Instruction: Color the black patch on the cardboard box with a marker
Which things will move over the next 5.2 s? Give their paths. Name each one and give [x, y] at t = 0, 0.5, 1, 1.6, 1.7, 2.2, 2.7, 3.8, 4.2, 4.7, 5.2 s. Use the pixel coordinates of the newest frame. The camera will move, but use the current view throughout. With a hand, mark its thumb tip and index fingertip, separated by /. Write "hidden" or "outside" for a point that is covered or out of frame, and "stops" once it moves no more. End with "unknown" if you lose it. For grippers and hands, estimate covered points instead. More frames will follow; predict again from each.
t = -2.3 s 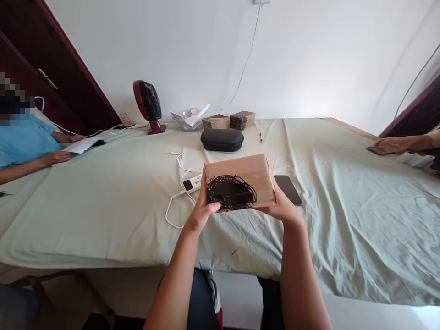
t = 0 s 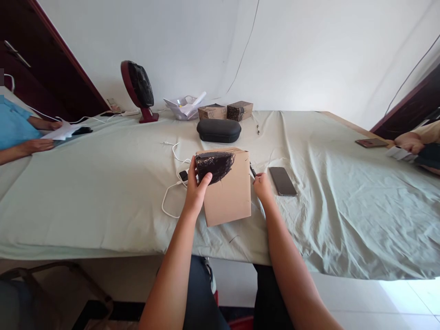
cardboard box with black patch: [225, 186] [226, 187] [227, 187] [231, 184] [227, 181] [221, 167] [223, 166] [236, 173] [231, 169] [225, 172] [227, 173]
black marker: [254, 173] [258, 164] [261, 165] [301, 184] [293, 196] [253, 210] [249, 207] [296, 184] [294, 189] [263, 192] [274, 187]
black marker cap: [252, 169] [257, 154] [264, 156] hidden hidden hidden hidden hidden [246, 184] stops
left hand: [210, 171]/[197, 154] [211, 172]/[197, 155] [214, 174]/[197, 155] [231, 184]/[199, 155] [235, 184]/[197, 155] [225, 180]/[197, 159] [228, 180]/[201, 159] [244, 198]/[219, 159] [238, 191]/[210, 155] [234, 188]/[200, 154] [231, 187]/[199, 155]
right hand: [256, 176]/[254, 175] [255, 171]/[255, 171] [255, 170]/[256, 169] [278, 170]/[283, 171] [266, 180]/[271, 177] [232, 193]/[230, 196] [230, 189]/[227, 191] [272, 175]/[272, 181] [269, 178]/[270, 186] [245, 182]/[247, 190] [262, 171]/[258, 172]

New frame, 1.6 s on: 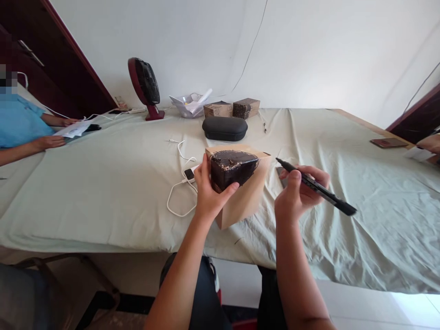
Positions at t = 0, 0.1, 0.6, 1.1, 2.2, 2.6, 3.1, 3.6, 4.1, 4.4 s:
cardboard box with black patch: [238, 184] [234, 182] [228, 167] [230, 166] [244, 173] [238, 169] [232, 172] [234, 173] [227, 163] [233, 161]
black marker: [316, 187] [310, 201] [263, 215] [260, 211] [311, 187] [309, 193] [274, 195] [286, 189] [254, 192] [278, 186]
black marker cap: hidden hidden hidden hidden hidden [255, 185] [255, 185] [255, 185] [262, 177] [265, 173]
left hand: [238, 184]/[205, 153] [242, 184]/[203, 154] [232, 180]/[203, 157] [235, 180]/[208, 158] [251, 200]/[227, 158] [245, 192]/[217, 154] [240, 189]/[206, 153] [237, 188]/[205, 153] [223, 172]/[204, 153] [227, 174]/[208, 157]
right hand: [291, 172]/[296, 172] [278, 182]/[284, 179] [240, 194]/[238, 198] [238, 190]/[236, 193] [283, 176]/[283, 183] [280, 180]/[281, 188] [254, 184]/[256, 192] [273, 172]/[268, 173] [255, 194]/[248, 185] [262, 180]/[267, 175]

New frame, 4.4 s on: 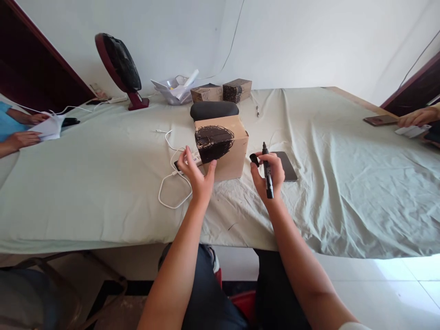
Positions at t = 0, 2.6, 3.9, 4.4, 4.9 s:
cardboard box with black patch: [221, 148] [227, 146] hidden [245, 151] [221, 150]
black smartphone: [287, 167] [282, 150] [227, 165] [222, 169] [250, 157]
left hand: [216, 163]/[195, 147] [229, 171]/[214, 150] unknown
right hand: [252, 166]/[256, 161] [285, 152]/[278, 149] [239, 153]/[213, 154] [235, 155]/[208, 158] [265, 145]/[237, 147]

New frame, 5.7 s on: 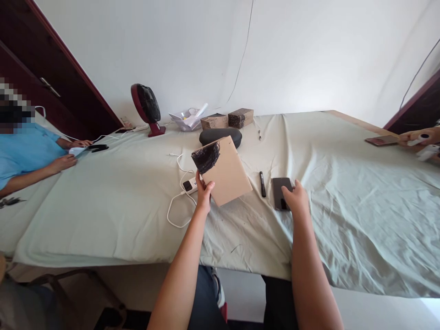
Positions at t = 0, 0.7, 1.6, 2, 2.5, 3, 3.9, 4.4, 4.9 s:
cardboard box with black patch: [223, 171] [243, 167] [229, 174] [233, 167] [232, 175] [234, 172] [230, 176] stops
left hand: [214, 182]/[201, 168] [210, 183]/[197, 171] [195, 177]/[204, 180] [207, 190]/[206, 173] [200, 181]/[202, 175] unknown
right hand: [283, 186]/[294, 180] [250, 190]/[255, 171] [257, 184]/[257, 167] [257, 183]/[260, 169] [260, 181]/[259, 173] [260, 179]/[256, 173] [240, 196]/[240, 180] stops

